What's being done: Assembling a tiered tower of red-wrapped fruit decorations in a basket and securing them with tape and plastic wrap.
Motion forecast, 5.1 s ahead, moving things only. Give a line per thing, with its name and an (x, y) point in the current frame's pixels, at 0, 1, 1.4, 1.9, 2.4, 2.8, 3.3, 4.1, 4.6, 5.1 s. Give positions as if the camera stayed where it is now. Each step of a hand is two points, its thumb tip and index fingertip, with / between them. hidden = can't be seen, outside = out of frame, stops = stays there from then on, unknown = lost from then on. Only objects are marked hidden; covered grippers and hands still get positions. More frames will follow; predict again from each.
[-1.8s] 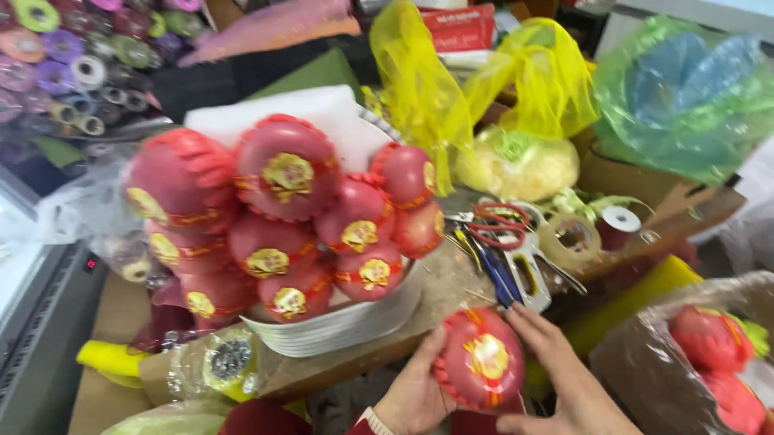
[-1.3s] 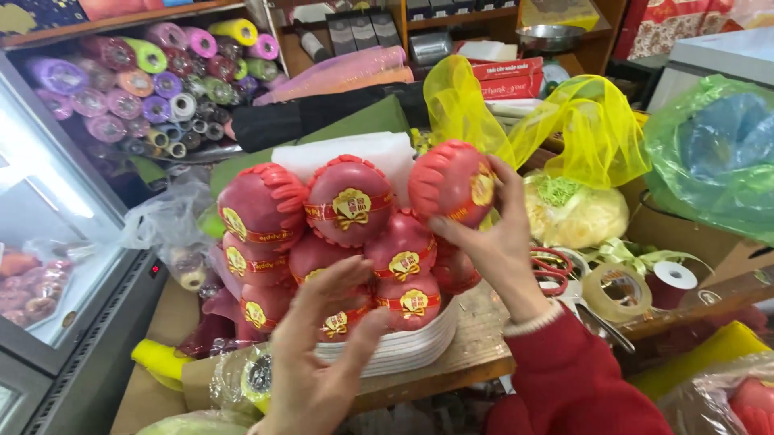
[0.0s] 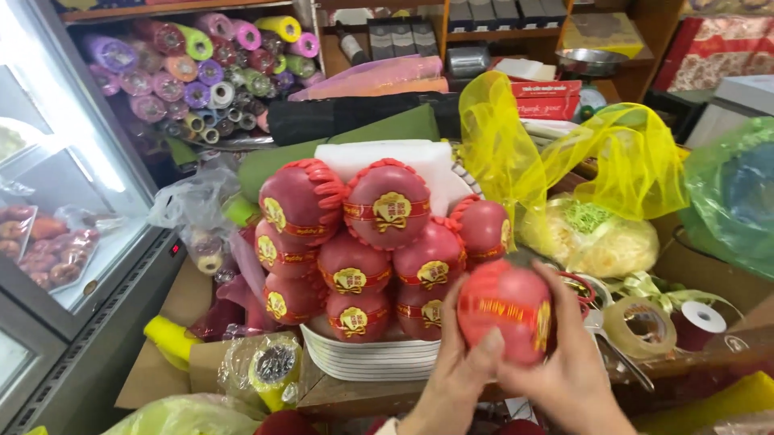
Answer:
red-wrapped apple with gold label: (505, 314) (465, 188) (492, 184) (485, 190) (492, 189) (490, 189) (492, 172) (496, 144) (467, 139) (450, 148)
thin wooden skewer: hidden hidden hidden (537, 366) (525, 340) (515, 319) (506, 298) (543, 172) (469, 114) hidden
left hand: (493, 334)/(472, 278) (486, 237)/(486, 184) (489, 217)/(491, 179) (487, 211)/(474, 190) (486, 222)/(492, 191) (482, 215)/(485, 188) unknown
right hand: (488, 358)/(538, 265) (472, 236)/(482, 147) (467, 264)/(520, 176) (560, 383)/(559, 378) (539, 350)/(544, 356) (517, 328)/(514, 324) (504, 306)/(500, 298) (561, 191)/(552, 193) (485, 136)/(477, 137) (462, 156)/(457, 162)

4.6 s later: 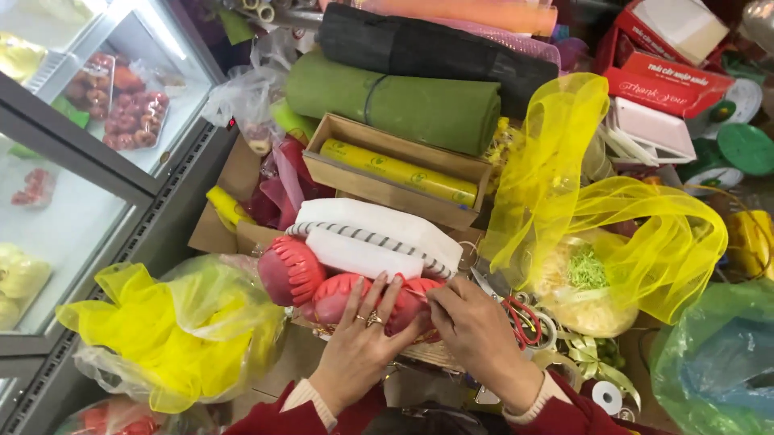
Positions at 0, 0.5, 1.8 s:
red-wrapped apple with gold label: (415, 308) (397, 310) (414, 321)
right hand: (434, 305)/(430, 300) (418, 298)/(415, 295) (415, 279)/(414, 284)

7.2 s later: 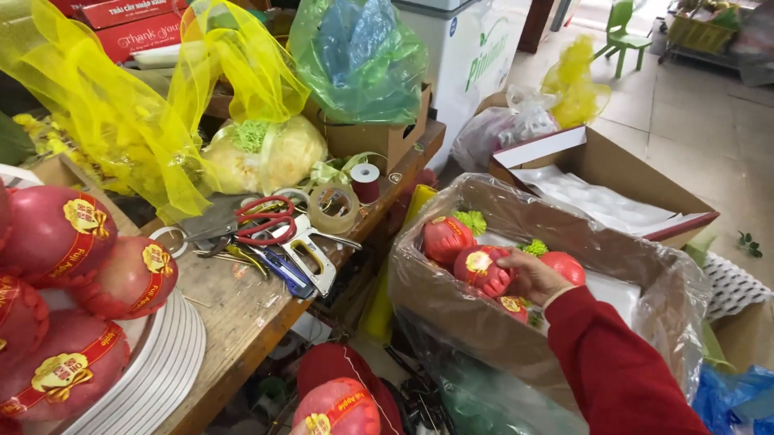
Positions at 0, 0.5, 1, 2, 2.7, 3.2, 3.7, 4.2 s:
red-wrapped apple with gold label: hidden (319, 388) outside outside outside outside outside outside
dark red wrapped apple with gold label: (484, 269) (440, 294) (318, 402) (363, 416) (363, 406) (361, 402) outside outside
right hand: (492, 260)/(488, 248) (467, 294)/(441, 254) (320, 402)/(297, 344) outside/(348, 392) (355, 388)/(351, 380) (353, 365)/(350, 370) (322, 415)/(308, 414) outside/(270, 416)

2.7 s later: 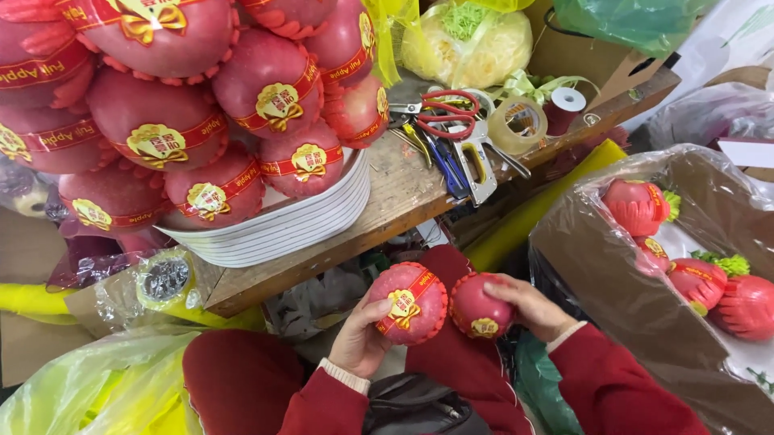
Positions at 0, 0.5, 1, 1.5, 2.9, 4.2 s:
red-wrapped apple with gold label: (408, 303) (404, 306) (379, 311) (367, 307) outside outside
dark red wrapped apple with gold label: (483, 306) (478, 303) (440, 328) (431, 312) outside outside
left hand: (392, 302)/(404, 275) (385, 303)/(399, 285) (355, 292)/(401, 288) (335, 291)/(395, 280) outside outside
right hand: (486, 286)/(476, 281) (484, 270)/(476, 273) (453, 291)/(437, 286) (434, 306)/(422, 267) outside outside

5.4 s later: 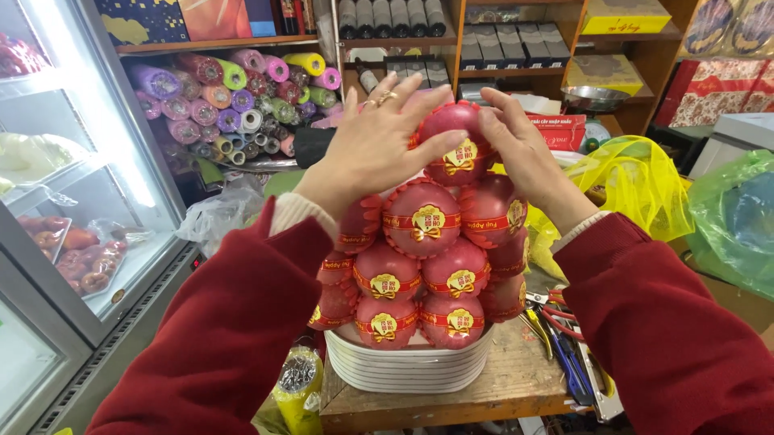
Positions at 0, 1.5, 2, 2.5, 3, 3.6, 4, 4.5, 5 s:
red-wrapped apple with gold label: hidden hidden hidden (409, 100) (384, 96) (393, 103) (394, 110) (388, 129) (389, 138)
dark red wrapped apple with gold label: (456, 143) hidden hidden (471, 133) (464, 96) (469, 108) stops
thin wooden skewer: hidden hidden hidden hidden (525, 50) (475, 14) outside hidden hidden
right hand: (483, 113)/(478, 93) (536, 332)/(533, 328) (505, 332)/(503, 331) (530, 300)/(518, 291) (576, 1)/(566, 18) (503, 3)/(492, 13) outside outside outside

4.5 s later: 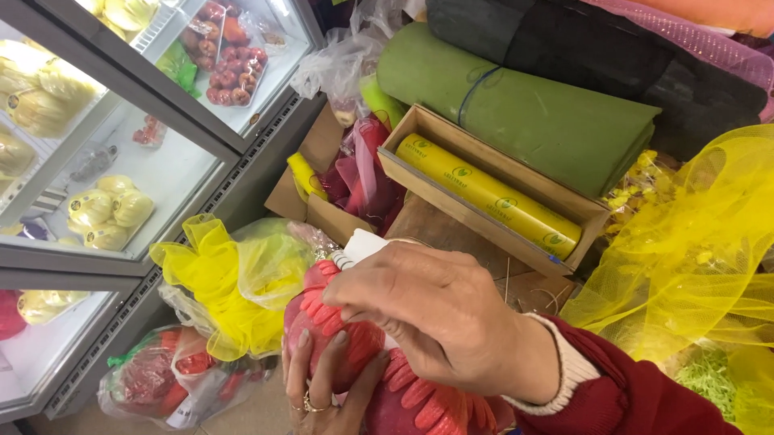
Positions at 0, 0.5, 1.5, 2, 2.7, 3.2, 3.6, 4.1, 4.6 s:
red-wrapped apple with gold label: (335, 334) (331, 343) (334, 343) (333, 343) (332, 355) (334, 355) (332, 348) (328, 343) (326, 342)
left hand: (381, 353)/(385, 353) (374, 357)/(383, 355) (382, 409)/(340, 319) (371, 378)/(330, 332) (358, 355)/(323, 330) (360, 354)/(329, 325) (358, 355)/(332, 326) stops
right hand: (365, 301)/(333, 299) (360, 300)/(311, 307) (348, 302)/(326, 293) (357, 299)/(338, 284) (333, 330)/(283, 331) (324, 315)/(290, 330) (324, 314)/(329, 327) (336, 335)/(321, 314) (332, 318)/(363, 322)

